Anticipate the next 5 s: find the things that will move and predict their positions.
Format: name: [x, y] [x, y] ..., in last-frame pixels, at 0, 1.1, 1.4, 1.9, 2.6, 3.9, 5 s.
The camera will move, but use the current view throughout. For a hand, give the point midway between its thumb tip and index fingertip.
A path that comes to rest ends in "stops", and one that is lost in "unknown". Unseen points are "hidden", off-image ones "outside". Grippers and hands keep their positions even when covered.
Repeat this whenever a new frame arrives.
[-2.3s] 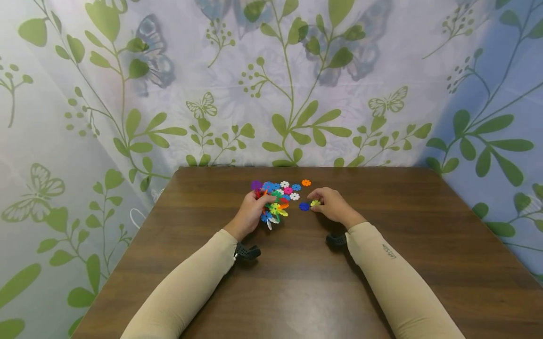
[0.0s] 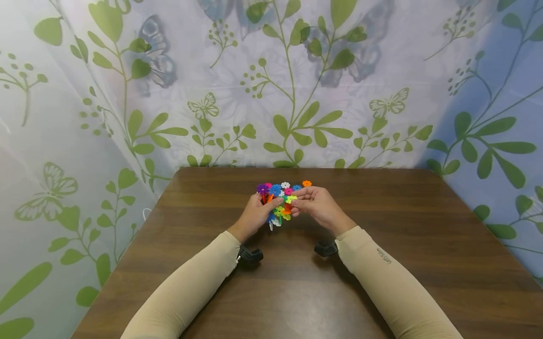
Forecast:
dark blue snowflake disc: hidden [305, 208] [304, 216] [304, 223] [300, 199] [294, 208] [283, 187]
left hand: [285, 197] [279, 193] [279, 193] [282, 196] [287, 201] [291, 210] [281, 193]
right hand: [296, 200] [311, 208] [309, 214] [305, 224] [303, 200] [297, 210] [323, 187]

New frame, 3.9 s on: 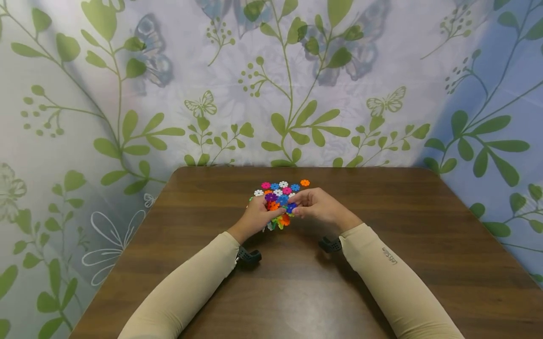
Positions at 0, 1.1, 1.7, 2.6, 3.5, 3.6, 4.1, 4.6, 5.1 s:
multicolored snowflake disc assembly: [278, 209] [270, 200] [271, 199] [273, 204] stops
yellow snowflake disc: hidden [285, 192] [286, 192] [289, 195] [291, 203] stops
dark blue snowflake disc: [291, 207] [280, 187] [281, 187] [283, 190] [286, 199] [285, 199] [286, 200] [285, 194] [286, 195]
orange snowflake disc: [305, 183] [305, 183] [303, 183] [300, 191] [285, 193] stops
left hand: [288, 209] [278, 192] stops
right hand: [294, 209] [320, 186] [307, 186] [303, 191] [291, 192] [290, 192] [289, 192] [298, 191] [297, 198]

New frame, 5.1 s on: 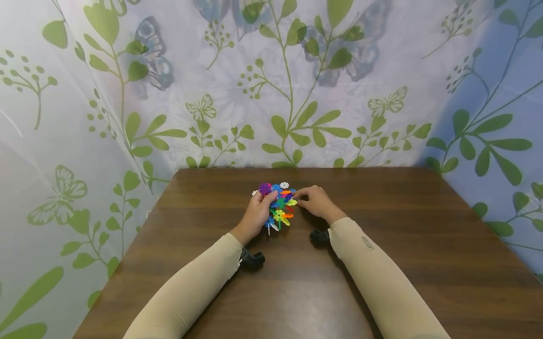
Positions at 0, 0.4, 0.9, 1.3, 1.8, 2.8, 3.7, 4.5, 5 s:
yellow snowflake disc: [292, 202] [292, 202] [291, 202] [295, 207] [300, 213] [297, 216] [286, 198] [287, 202] [290, 201]
dark blue snowflake disc: [288, 198] [288, 198] [288, 198] [292, 202] [297, 209] [295, 212] [282, 192] [283, 197] [288, 196]
white snowflake disc: [295, 199] [297, 204] [298, 214] [306, 196] [298, 197] [295, 200] [277, 182] [278, 186] [283, 188]
left hand: [281, 193] [281, 195] [281, 194] [287, 197] [294, 203] [295, 204] [276, 189] [277, 192] [280, 193]
right hand: [299, 201] [299, 204] [302, 213] [309, 194] [304, 197] [300, 201] [307, 187] [298, 200] [305, 191]

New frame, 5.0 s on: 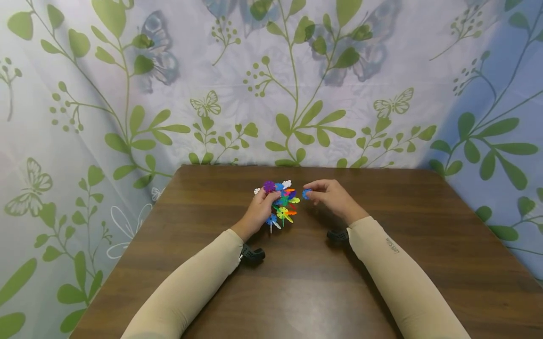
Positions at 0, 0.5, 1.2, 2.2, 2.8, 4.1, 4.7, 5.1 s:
multicolored snowflake disc assembly: [281, 204] [285, 207] [285, 209] [279, 202] [267, 196] [275, 203] [281, 209] [284, 212]
yellow snowflake disc: [294, 201] [300, 207] [296, 214] [293, 202] hidden [289, 202] [295, 213] [297, 217]
dark blue snowflake disc: [292, 195] [297, 202] [296, 208] [291, 197] hidden [287, 198] [295, 208] [297, 211]
orange snowflake disc: [289, 190] [296, 196] [296, 202] [290, 191] hidden [287, 193] hidden hidden
white snowflake disc: [288, 188] [293, 190] hidden hidden hidden [285, 186] [295, 196] [297, 199]
light blue snowflake disc: [306, 194] [299, 185] [293, 192] [282, 182] [264, 174] [278, 182] hidden hidden
light blue snowflake disc: hidden hidden hidden hidden [286, 202] [305, 192] [295, 182] [289, 190]
left hand: [284, 192] [289, 197] [293, 199] [284, 191] [268, 181] [279, 189] [283, 190] [288, 194]
right hand: [309, 191] [303, 184] [297, 193] [300, 178] [289, 201] [308, 190] [300, 183] [294, 191]

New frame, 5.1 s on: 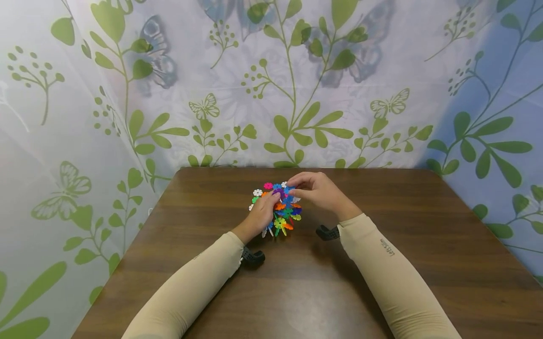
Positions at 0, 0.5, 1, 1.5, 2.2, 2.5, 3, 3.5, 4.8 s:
multicolored snowflake disc assembly: [283, 212] [283, 213] [283, 211] [273, 202] [276, 207] [277, 209] [281, 220] [283, 221] [271, 204]
yellow snowflake disc: [296, 217] [297, 219] [296, 218] [286, 202] [289, 208] [291, 212] [294, 225] [295, 228] [285, 207]
dark blue snowflake disc: [296, 211] [297, 214] [296, 211] [293, 208] [288, 203] [291, 207] hidden hidden hidden
white snowflake disc: [296, 200] [297, 201] [296, 199] [291, 196] [286, 191] [289, 195] [298, 208] [300, 210] hidden
light blue snowflake disc: [288, 190] [285, 192] [284, 191] [271, 181] hidden hidden hidden hidden hidden
pink snowflake disc: hidden hidden hidden [286, 192] [297, 193] [301, 193] [292, 187] [292, 193] [267, 177]
left hand: [286, 195] [287, 197] [286, 195] [271, 186] [278, 191] [281, 195] [290, 203] [293, 205] [274, 190]

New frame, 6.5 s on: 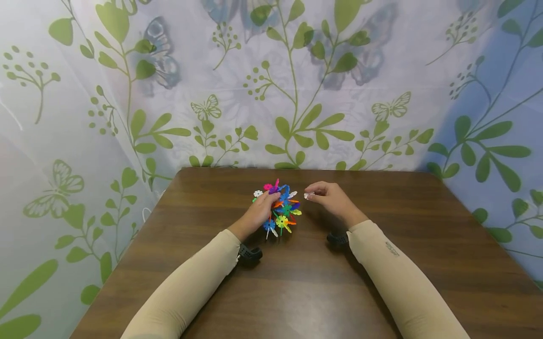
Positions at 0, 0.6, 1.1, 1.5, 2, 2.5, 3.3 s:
multicolored snowflake disc assembly: [282, 210] [285, 204] [307, 210] [309, 211] [313, 215] [324, 222] [329, 231]
pink snowflake disc: [277, 184] [265, 184] [295, 186] [297, 186] [304, 189] [315, 195] [316, 209]
white snowflake disc: [307, 196] [314, 200] [334, 194] [324, 198] [321, 198] [334, 210] [335, 216]
left hand: [285, 196] [284, 193] [308, 197] [308, 198] [315, 201] [329, 212] [321, 230]
right hand: [310, 194] [317, 199] [336, 195] [327, 199] [323, 200] [339, 209] [340, 220]

